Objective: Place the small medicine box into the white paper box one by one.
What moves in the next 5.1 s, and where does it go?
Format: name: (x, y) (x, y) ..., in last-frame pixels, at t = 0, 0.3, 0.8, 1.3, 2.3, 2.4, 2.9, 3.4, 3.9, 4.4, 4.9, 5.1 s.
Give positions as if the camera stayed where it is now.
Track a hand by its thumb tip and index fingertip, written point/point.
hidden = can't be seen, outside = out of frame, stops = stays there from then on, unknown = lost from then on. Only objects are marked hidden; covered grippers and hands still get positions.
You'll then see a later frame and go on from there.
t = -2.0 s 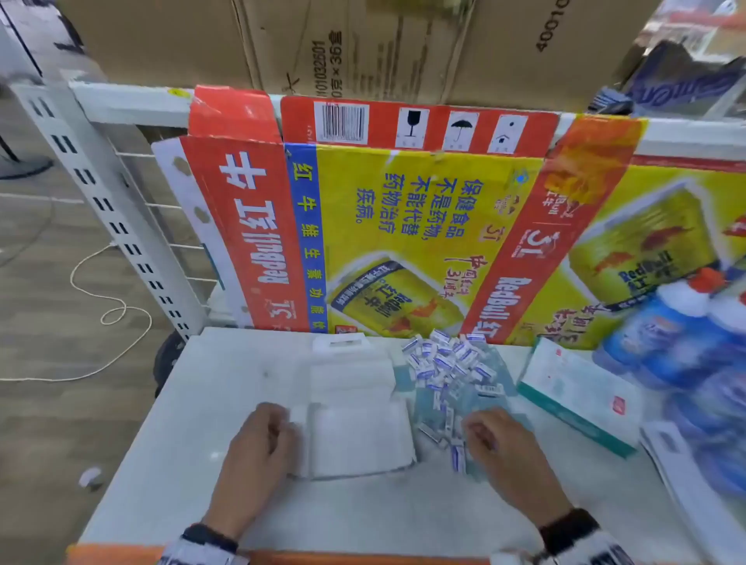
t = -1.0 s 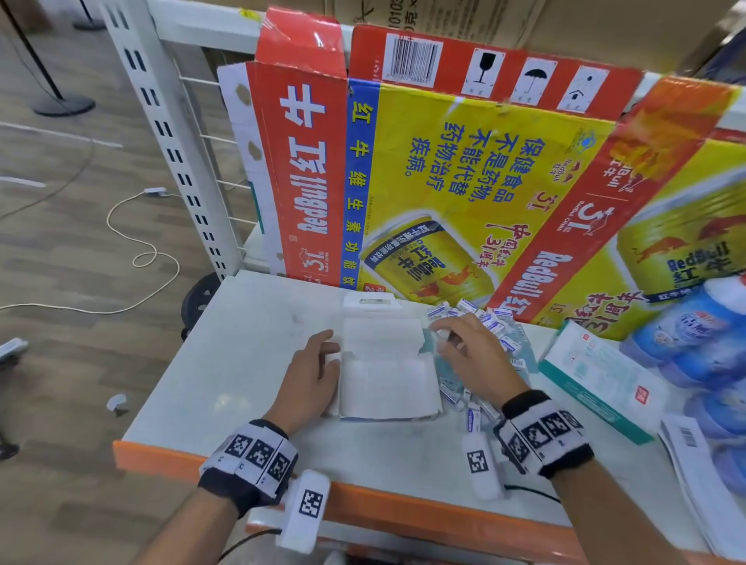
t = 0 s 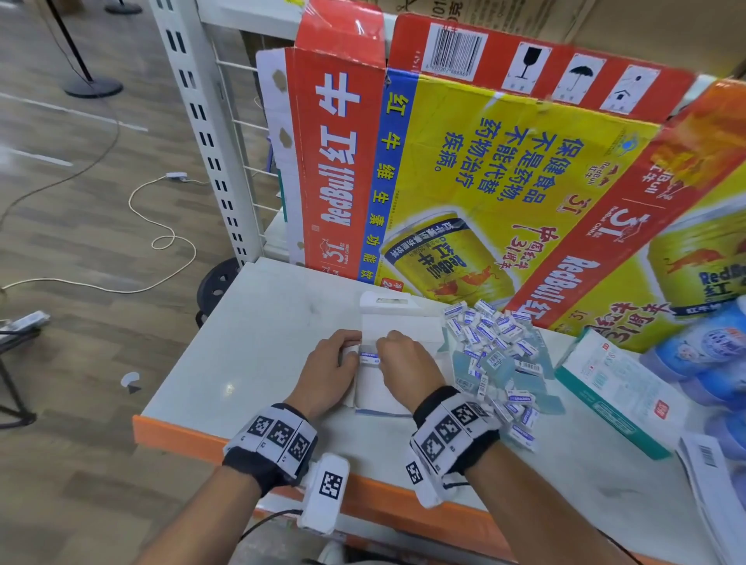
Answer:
small white and blue medicine box: hidden hidden hidden (472, 322) (395, 370) stops
left hand: (349, 350)/(359, 334) (350, 351)/(361, 335) (346, 349)/(358, 335) (344, 355)/(354, 337) (345, 358)/(360, 352) (345, 358)/(358, 351) (347, 359)/(361, 354) stops
right hand: (389, 359)/(383, 356) (384, 355)/(386, 357) (467, 329)/(455, 333) (484, 332)/(475, 323) (419, 371)/(412, 378) (420, 369)/(411, 378) (415, 376)/(401, 369) (492, 373)/(483, 374) (476, 395)/(474, 383) (478, 403)/(477, 394) (485, 398)/(476, 382) (470, 390)/(471, 382)

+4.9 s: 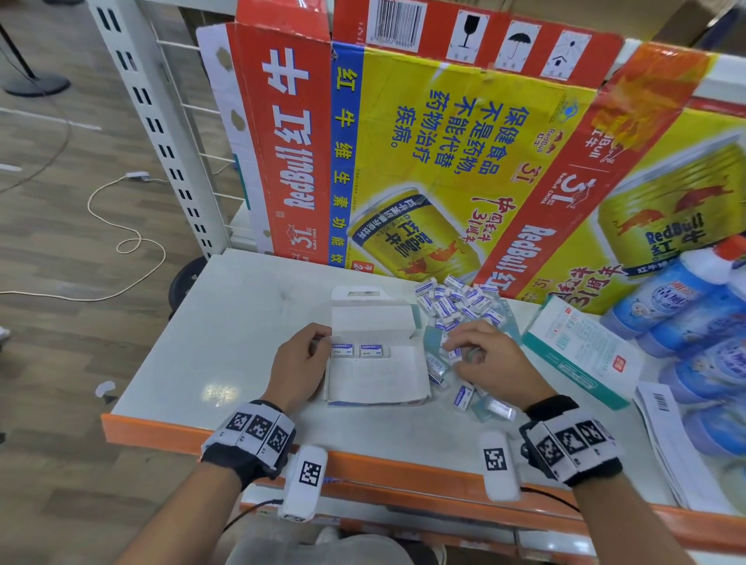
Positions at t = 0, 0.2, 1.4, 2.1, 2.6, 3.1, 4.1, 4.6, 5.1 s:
small white and blue medicine box: (457, 353) (454, 350) (395, 348) stops
small white and blue medicine box: hidden hidden hidden hidden (426, 301) (426, 296) (339, 357) stops
right hand: (455, 367)/(446, 352) (441, 360)/(442, 352) (406, 343)/(405, 351) (457, 323)/(458, 310) (444, 304)/(416, 299) (424, 301)/(422, 292) (356, 356)/(352, 360) (429, 325)/(419, 331) (426, 377)/(431, 365)

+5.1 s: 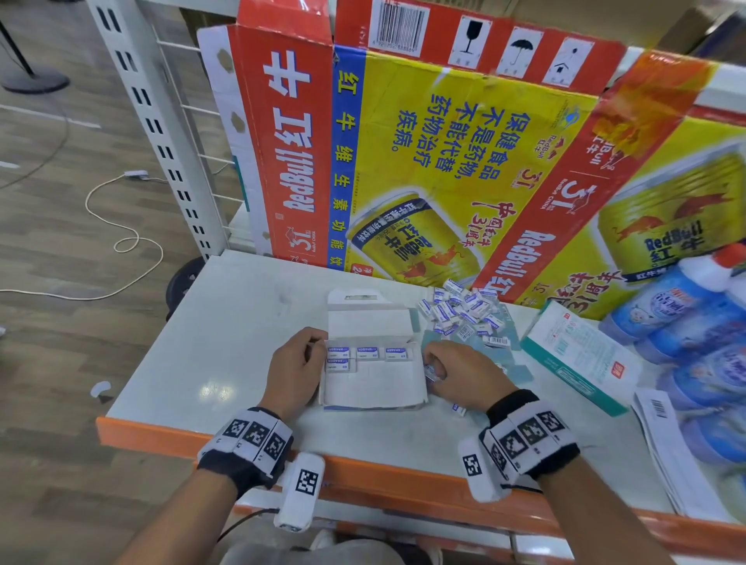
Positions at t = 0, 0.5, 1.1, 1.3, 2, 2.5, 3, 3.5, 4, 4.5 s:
small white and blue medicine box: (432, 370) (436, 342) (375, 361) (370, 362) stops
small white and blue medicine box: hidden hidden hidden hidden hidden hidden (438, 319) (410, 342) (397, 364) (396, 365)
right hand: (425, 382)/(430, 370) (424, 357)/(419, 337) (380, 361)/(370, 352) (375, 360)/(366, 350) (376, 364)/(366, 363) (438, 310)/(425, 303) (446, 327)/(431, 315) (407, 349)/(403, 341) (401, 362)/(392, 356) (397, 362)/(395, 362)

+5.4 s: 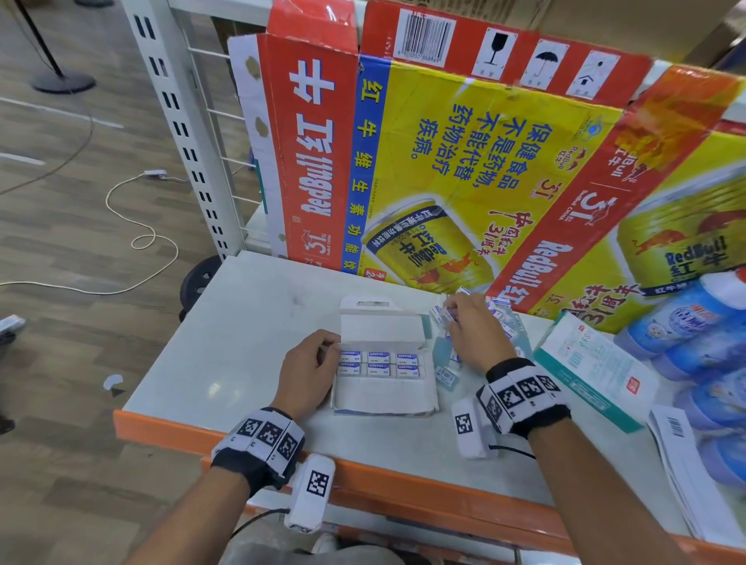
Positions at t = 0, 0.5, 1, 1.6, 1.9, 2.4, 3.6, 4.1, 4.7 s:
small white and blue medicine box: (444, 315) (362, 368) (348, 381) stops
small white and blue medicine box: hidden hidden hidden hidden hidden (435, 311) (377, 382) stops
right hand: (455, 321)/(447, 308) (374, 372)/(365, 362) (359, 380)/(354, 377) (441, 324)/(428, 317) (449, 324)/(429, 306) (442, 317)/(433, 300) (388, 381)/(386, 379) (428, 334)/(423, 345) (455, 338)/(445, 332)

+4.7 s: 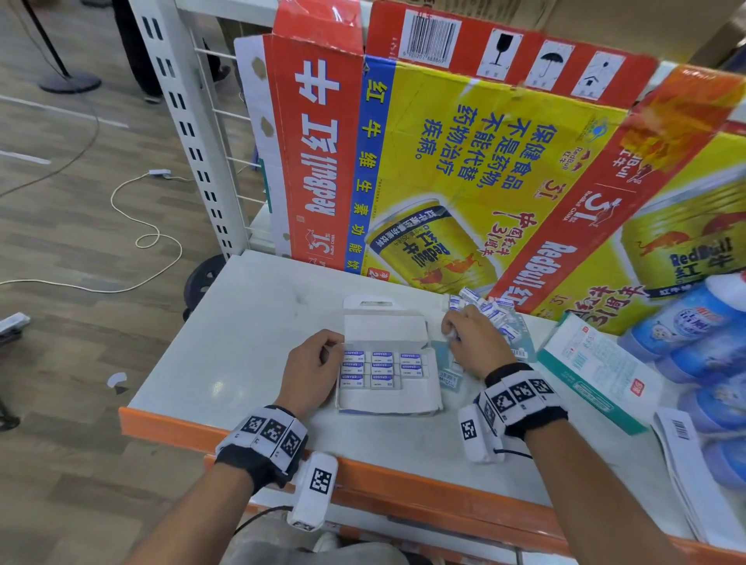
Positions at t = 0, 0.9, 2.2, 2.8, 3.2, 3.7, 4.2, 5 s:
small white and blue medicine box: (451, 333) (412, 383) stops
small white and blue medicine box: hidden hidden (461, 307) (450, 320) (383, 367) (356, 393) stops
right hand: (458, 338)/(448, 333) (430, 381)/(426, 384) (468, 314)/(461, 292) (451, 325)/(443, 315) (387, 372)/(376, 360) (360, 396)/(356, 390) (367, 378)/(360, 382) (459, 352)/(442, 341)

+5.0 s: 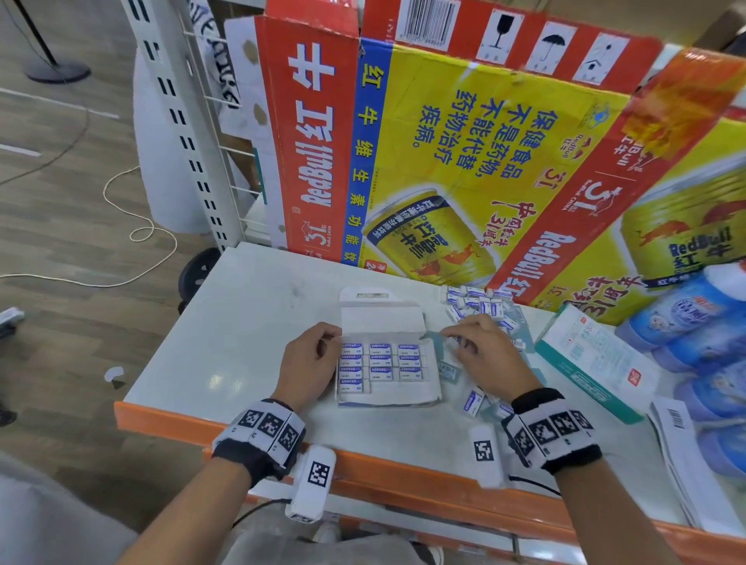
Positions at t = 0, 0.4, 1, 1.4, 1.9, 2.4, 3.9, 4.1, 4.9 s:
small white and blue medicine box: hidden (433, 334) (386, 385) stops
left hand: (335, 338)/(344, 340) (336, 337)/(343, 339) (336, 338)/(343, 341) (335, 338)/(343, 341) (339, 337)/(347, 339) (345, 334)/(353, 338) stops
right hand: (457, 344)/(440, 333) (425, 347)/(412, 331) (392, 388)/(383, 377) (390, 389)/(386, 383) (413, 358)/(404, 359) (459, 344)/(448, 328) (420, 389)/(419, 379) (421, 390)/(422, 381) (424, 381)/(426, 387)

